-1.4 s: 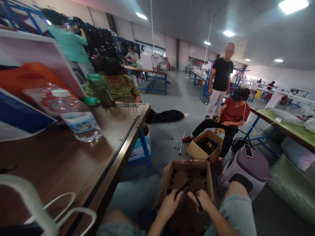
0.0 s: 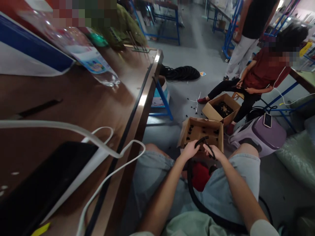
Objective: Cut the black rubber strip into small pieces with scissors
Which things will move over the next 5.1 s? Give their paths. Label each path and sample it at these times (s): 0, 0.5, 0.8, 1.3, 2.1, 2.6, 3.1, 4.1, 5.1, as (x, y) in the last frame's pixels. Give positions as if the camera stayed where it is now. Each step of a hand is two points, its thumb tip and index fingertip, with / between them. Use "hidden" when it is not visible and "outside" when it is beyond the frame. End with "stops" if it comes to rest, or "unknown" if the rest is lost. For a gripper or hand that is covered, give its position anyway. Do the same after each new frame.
long black rubber strip: (200, 141) (200, 139) (197, 141) (196, 142) (196, 139) (198, 141) (197, 141) (193, 139) (193, 132)
left hand: (198, 146)/(201, 143) (195, 143)/(198, 140) (191, 144)/(195, 140) (189, 143)/(193, 140) (194, 143)/(193, 142) (195, 147)/(195, 143) (193, 144)/(193, 141) (191, 141)/(190, 142) (191, 137)/(190, 136)
right hand: (204, 145)/(205, 153) (203, 142)/(204, 148) (203, 144)/(206, 153) (201, 146)/(204, 154) (201, 146)/(203, 153) (201, 146)/(205, 155) (200, 146)/(206, 155) (200, 144)/(203, 152) (204, 140)/(207, 142)

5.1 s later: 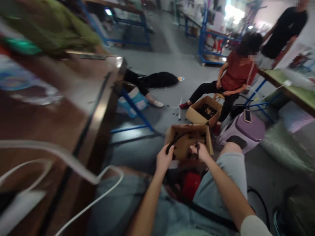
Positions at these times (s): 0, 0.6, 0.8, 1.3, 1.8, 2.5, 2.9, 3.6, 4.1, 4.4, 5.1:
long black rubber strip: (176, 140) (183, 145) (180, 145) (183, 149) (181, 149) (181, 148) (178, 148) (177, 145) (181, 149) (182, 152) (183, 154)
black-handled scissors: (197, 148) (196, 153) (196, 152) (196, 154) (195, 155) (195, 152) (194, 153) (195, 149) (194, 154) (194, 157) (195, 153)
left hand: (173, 145)/(173, 145) (179, 151)/(178, 148) (176, 151)/(176, 147) (178, 155)/(178, 150) (177, 156)/(178, 152) (177, 154)/(178, 149) (172, 153)/(175, 149) (176, 151)/(176, 149) (179, 154)/(179, 153) (179, 156)/(179, 154) (182, 158)/(184, 155)
right hand: (189, 145)/(194, 147) (187, 148)/(189, 155) (188, 148)/(189, 156) (188, 147)/(190, 158) (186, 152)/(193, 160) (186, 150)/(192, 157) (186, 152)/(192, 159) (188, 146)/(192, 154) (185, 152)/(189, 160) (185, 154)/(190, 162) (188, 149)/(191, 153)

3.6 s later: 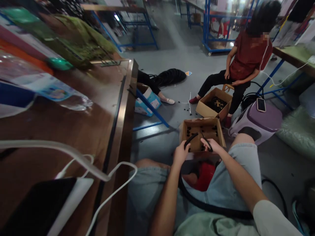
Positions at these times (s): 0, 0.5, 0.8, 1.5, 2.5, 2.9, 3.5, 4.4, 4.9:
long black rubber strip: (190, 139) (194, 143) (195, 145) (196, 147) (186, 137) (196, 141) (190, 139) (193, 139) (193, 140)
black-handled scissors: (207, 142) (206, 147) (206, 149) (207, 145) (206, 146) (212, 137) (207, 143) stops
left hand: (189, 145)/(189, 142) (193, 147)/(193, 146) (193, 149)/(193, 147) (196, 151)/(198, 148) (180, 142)/(180, 138) (193, 146)/(192, 144) (188, 143)/(187, 139) (190, 145)/(190, 141) (190, 147)/(190, 143)
right hand: (200, 139)/(205, 147) (198, 145)/(202, 152) (197, 147)/(203, 154) (201, 142)/(203, 145) (198, 149)/(203, 148) (205, 137)/(208, 136) (199, 140)/(201, 147) (199, 141)/(202, 146) (199, 142)/(204, 148)

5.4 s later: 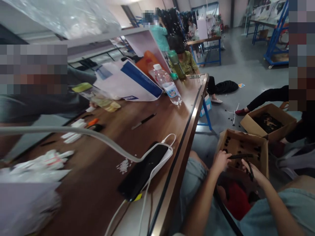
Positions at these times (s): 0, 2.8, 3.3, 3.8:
long black rubber strip: (237, 157) (225, 168) (223, 170) hidden

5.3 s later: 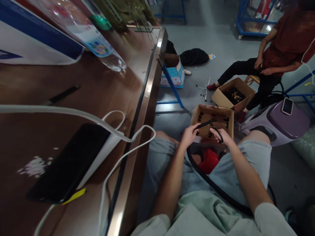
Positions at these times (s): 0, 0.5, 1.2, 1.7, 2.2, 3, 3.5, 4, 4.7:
left hand: (197, 130)/(201, 124) (197, 131)/(202, 126) (200, 130)/(206, 125) (201, 129)/(205, 123) (200, 129)/(200, 127) (202, 133)/(203, 130) unknown

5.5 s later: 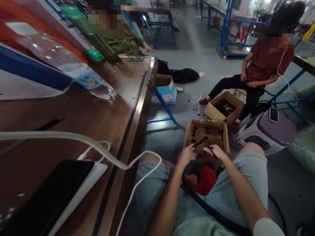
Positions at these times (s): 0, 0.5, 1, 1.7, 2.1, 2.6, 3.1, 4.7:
long black rubber strip: (199, 142) (201, 143) (200, 145) (200, 144) (196, 142) (199, 149) (200, 151) (202, 154)
black-handled scissors: (211, 149) (210, 149) (210, 149) (211, 149) (209, 151) (210, 153) (210, 150) (238, 135)
left hand: (193, 149)/(195, 145) (196, 149)/(198, 152) (195, 150)/(197, 147) (195, 147)/(197, 143) (195, 145)/(195, 143) (197, 152)/(199, 148) (200, 155)/(201, 152) (175, 150)/(176, 148)
right hand: (203, 149)/(208, 153) (204, 146)/(206, 152) (203, 147)/(207, 153) (204, 144)/(209, 152) (202, 148)/(206, 156) (201, 150)/(208, 158) (203, 146)/(206, 149) (239, 126)/(238, 130)

